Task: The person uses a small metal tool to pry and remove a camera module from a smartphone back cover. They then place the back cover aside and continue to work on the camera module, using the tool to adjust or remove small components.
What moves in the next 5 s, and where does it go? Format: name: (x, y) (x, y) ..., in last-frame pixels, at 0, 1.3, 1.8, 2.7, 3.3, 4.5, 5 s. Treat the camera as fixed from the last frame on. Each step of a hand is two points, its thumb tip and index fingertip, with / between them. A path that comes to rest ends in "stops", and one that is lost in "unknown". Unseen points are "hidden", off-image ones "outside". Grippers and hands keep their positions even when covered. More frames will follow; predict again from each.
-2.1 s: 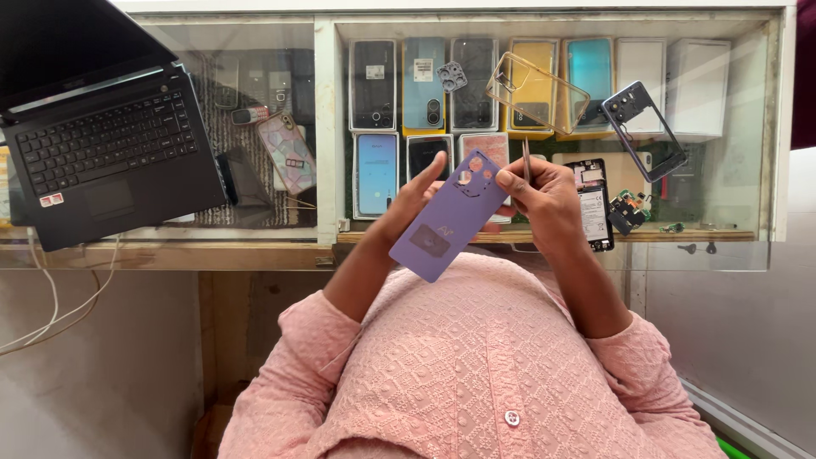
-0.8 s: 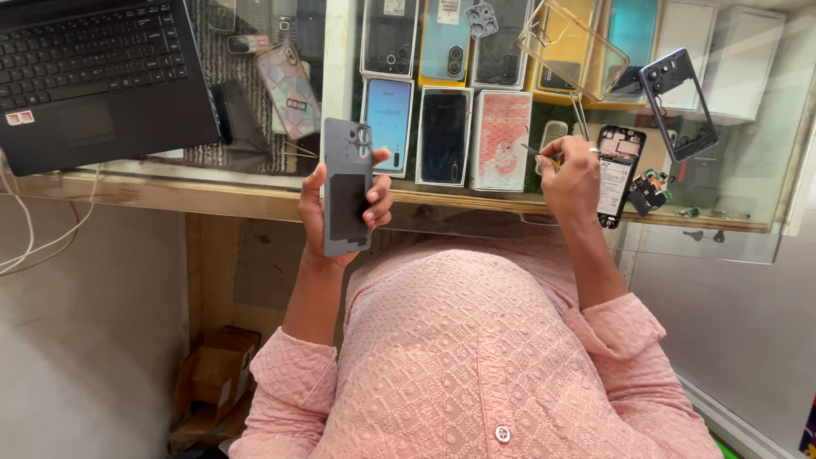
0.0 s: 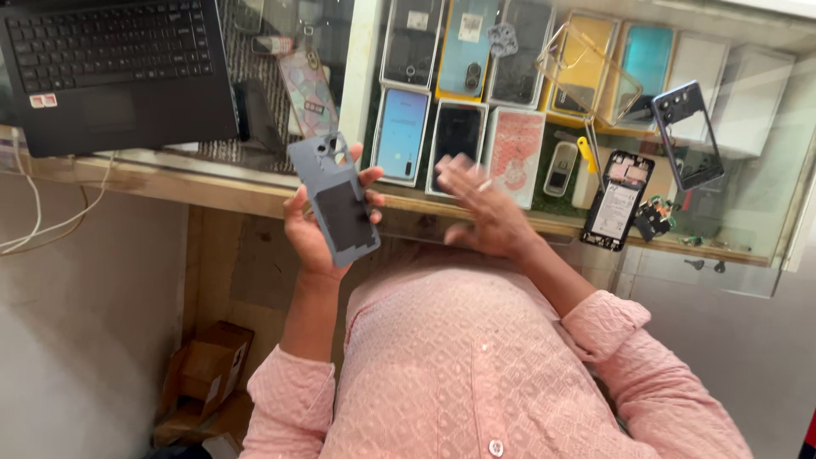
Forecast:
purple-grey phone back cover: (334, 200) (412, 151) (421, 172) stops
square camera module cover: (502, 40) (502, 40) (477, 33) (536, 128) (545, 146) (545, 150) (561, 148)
metal tweezers: (594, 143) (564, 126) (561, 166) (568, 174) (570, 172) (560, 174) (565, 182)
left hand: (299, 186)/(355, 147) (411, 145)/(394, 105) (480, 49)/(468, 3) (518, 154)/(535, 143) (530, 169)/(550, 162) (535, 167)/(547, 161) (542, 164)/(556, 151)
right hand: (445, 239)/(444, 168) (558, 131)/(567, 135) (549, 160)/(554, 162) (568, 179)/(578, 171) (572, 182)/(578, 171) (557, 179)/(562, 172) (557, 179)/(570, 171)

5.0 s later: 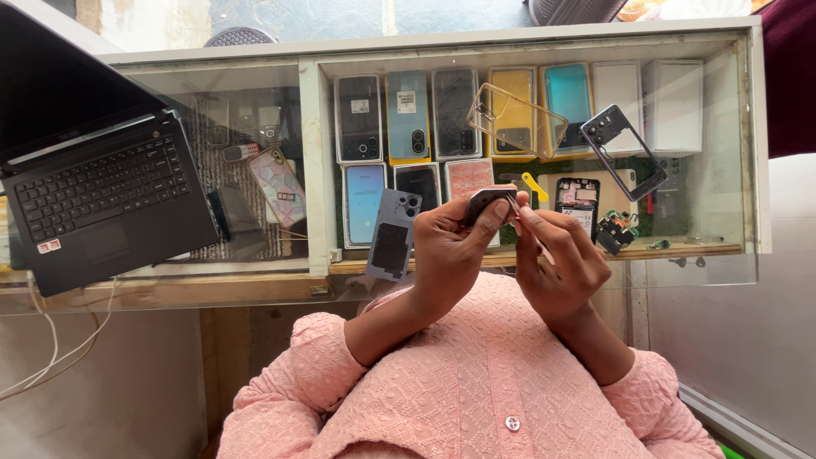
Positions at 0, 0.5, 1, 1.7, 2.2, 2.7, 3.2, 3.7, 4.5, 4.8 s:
square camera module cover: (491, 205) (496, 206) (490, 202) (486, 199) (487, 197) (487, 194) (491, 204) (492, 211) (506, 223) (510, 224)
metal tweezers: (523, 219) (522, 213) (514, 205) (522, 213) (525, 219) (526, 207) (515, 203) (510, 205) (528, 210) (536, 215)
left hand: (501, 206)/(511, 191) (508, 212)/(516, 189) (500, 208)/(505, 183) (495, 202)/(504, 184) (495, 197)/(504, 184) (496, 194)/(508, 179) (503, 206)/(512, 190) (502, 210)/(511, 193) (515, 223)/(531, 209) (517, 223)/(533, 212)
right hand: (519, 215)/(527, 207) (518, 216)/(526, 211) (516, 212)/(518, 203) (508, 211)/(515, 198) (509, 211)/(513, 189) (526, 203)/(533, 178) (520, 206)/(518, 197) (525, 208)/(516, 199) (557, 211)/(535, 209) (563, 212)/(545, 205)

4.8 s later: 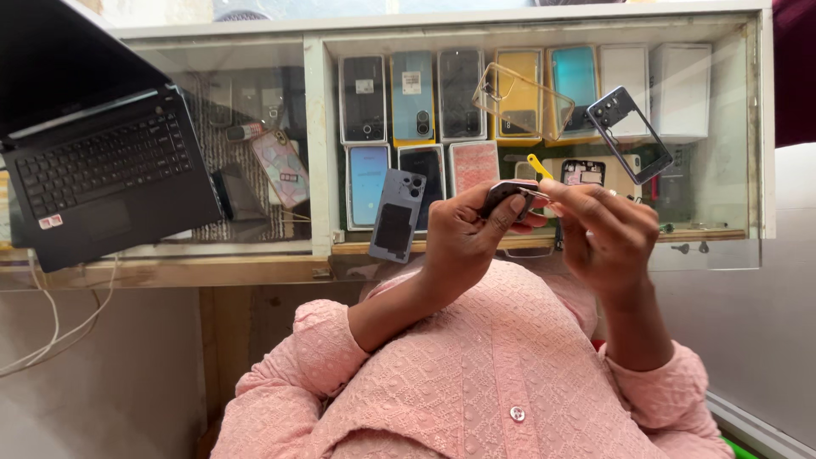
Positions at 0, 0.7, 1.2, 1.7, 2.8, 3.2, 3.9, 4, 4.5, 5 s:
square camera module cover: (510, 199) (481, 238) (476, 277) stops
metal tweezers: (537, 193) (508, 231) (500, 266) (505, 271) (506, 282) stops
left hand: (517, 200)/(533, 190) (501, 246)/(507, 246) (491, 286)/(500, 294) (496, 288)/(502, 298) (504, 297)/(506, 293) (502, 301)/(504, 297) (499, 298)/(499, 292) stops
right hand: (563, 190)/(546, 182) (539, 228)/(519, 222) (525, 269)/(510, 260) (531, 274)/(514, 265) (529, 293)/(513, 277) (526, 295)/(517, 286) (518, 298)/(504, 279) (523, 293)/(504, 275) (523, 294)/(501, 274) (520, 293)/(512, 280)

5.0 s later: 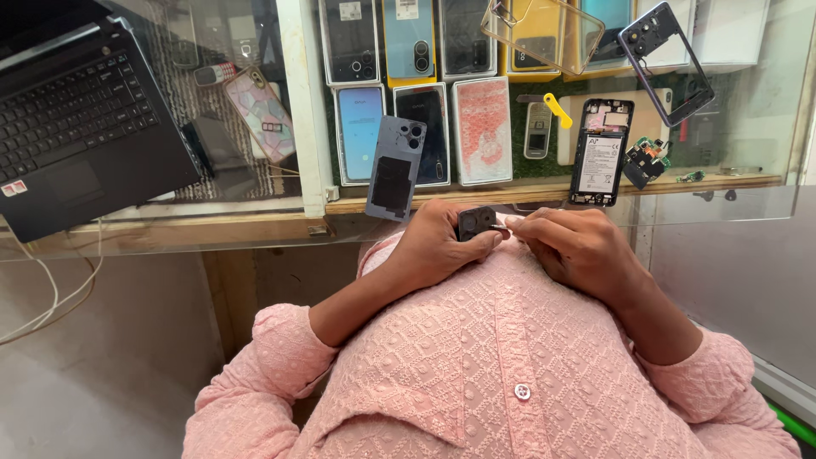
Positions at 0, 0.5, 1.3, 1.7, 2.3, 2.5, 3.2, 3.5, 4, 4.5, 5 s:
square camera module cover: (477, 223) (472, 213) (479, 194) (477, 182) (477, 182) (474, 180) (474, 171) (474, 167) (474, 165) (470, 166) (476, 159)
metal tweezers: (501, 227) (500, 221) (510, 194) (506, 183) (506, 184) (501, 181) (503, 172) (504, 166) (503, 164) (498, 165) (502, 158)
left hand: (499, 238)/(499, 237) (495, 224)/(490, 230) (492, 200)/(511, 186) (491, 190)/(511, 171) (490, 188)/(507, 169) (490, 185)/(505, 164) (488, 175)/(489, 171) (492, 174)/(489, 170) (492, 170)/(491, 168) (488, 167)/(487, 171) (486, 161)/(491, 161)
right hand: (520, 237)/(511, 223) (513, 228)/(502, 212) (521, 199)/(523, 191) (516, 190)/(518, 189) (514, 189)/(511, 181) (511, 190)/(507, 180) (512, 183)/(517, 173) (515, 181)/(518, 171) (519, 183)/(512, 167) (513, 181)/(507, 169) (512, 170)/(512, 151)

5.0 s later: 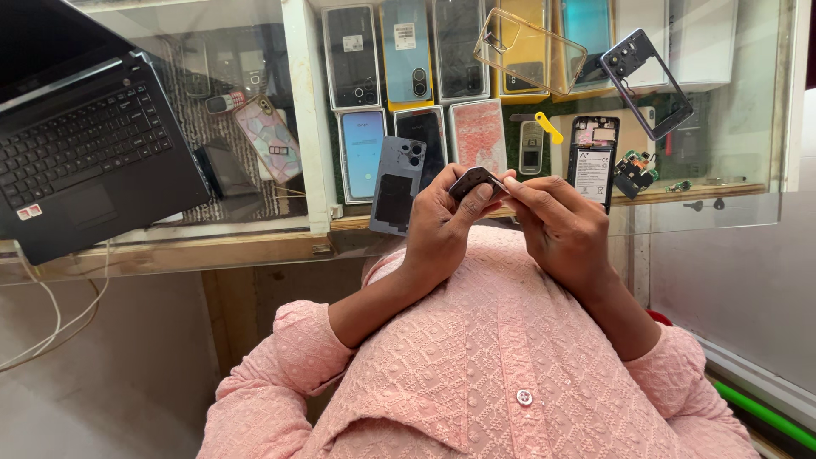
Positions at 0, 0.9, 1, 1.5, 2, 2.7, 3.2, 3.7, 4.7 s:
square camera module cover: (474, 185) (465, 179) (461, 179) (446, 209) (458, 250) (476, 259) (479, 241) stops
metal tweezers: (500, 184) (490, 182) (485, 183) (486, 190) (471, 227) (480, 239) (487, 223) (489, 233) (487, 224)
left hand: (485, 186)/(489, 187) (476, 188)/(485, 177) (471, 187)/(480, 176) (461, 213)/(471, 202) (483, 263)/(480, 260) (503, 265)/(483, 272) (506, 245)/(488, 258) stops
right hand: (509, 194)/(509, 177) (499, 188)/(497, 180) (493, 190)/(490, 180) (494, 185)/(491, 179) (475, 225)/(476, 223) (494, 232)/(489, 233) (496, 213)/(496, 216) (502, 226)/(492, 227) (503, 220)/(500, 221)

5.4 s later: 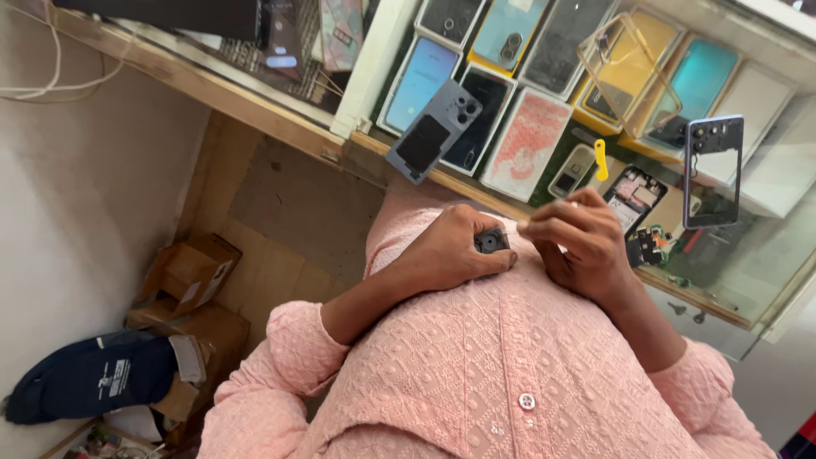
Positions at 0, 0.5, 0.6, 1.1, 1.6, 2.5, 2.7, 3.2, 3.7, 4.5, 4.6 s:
square camera module cover: (491, 238) (500, 230) (503, 229) (504, 224) (503, 219) (504, 191) (511, 198) (523, 204) (515, 201) stops
metal tweezers: (518, 231) (554, 214) (547, 218) (545, 212) (548, 212) (548, 181) (556, 194) (568, 201) (556, 195) (556, 190) (554, 188)
black smartphone: (279, 36) (279, 36) (279, 36) (279, 36) (279, 36) (279, 36) (279, 36) (288, 26) (286, 46) (288, 56) (289, 56)
left hand: (516, 259)/(498, 258) (524, 254)/(520, 236) (525, 250)/(507, 241) (527, 237)/(511, 229) (527, 229)/(509, 216) (291, 83)/(258, 67) (296, 59)/(271, 52) (341, 75)/(282, 59) (340, 88)/(279, 62) (281, 68)/(306, 78) (285, 69)/(303, 74)
right hand: (525, 228)/(524, 230) (523, 218)/(529, 209) (514, 222)/(527, 218) (524, 220)/(524, 224) (527, 214)/(523, 223) (524, 182)/(517, 189) (533, 191)/(524, 197) (547, 202)/(538, 207) (539, 196)/(529, 200) stops

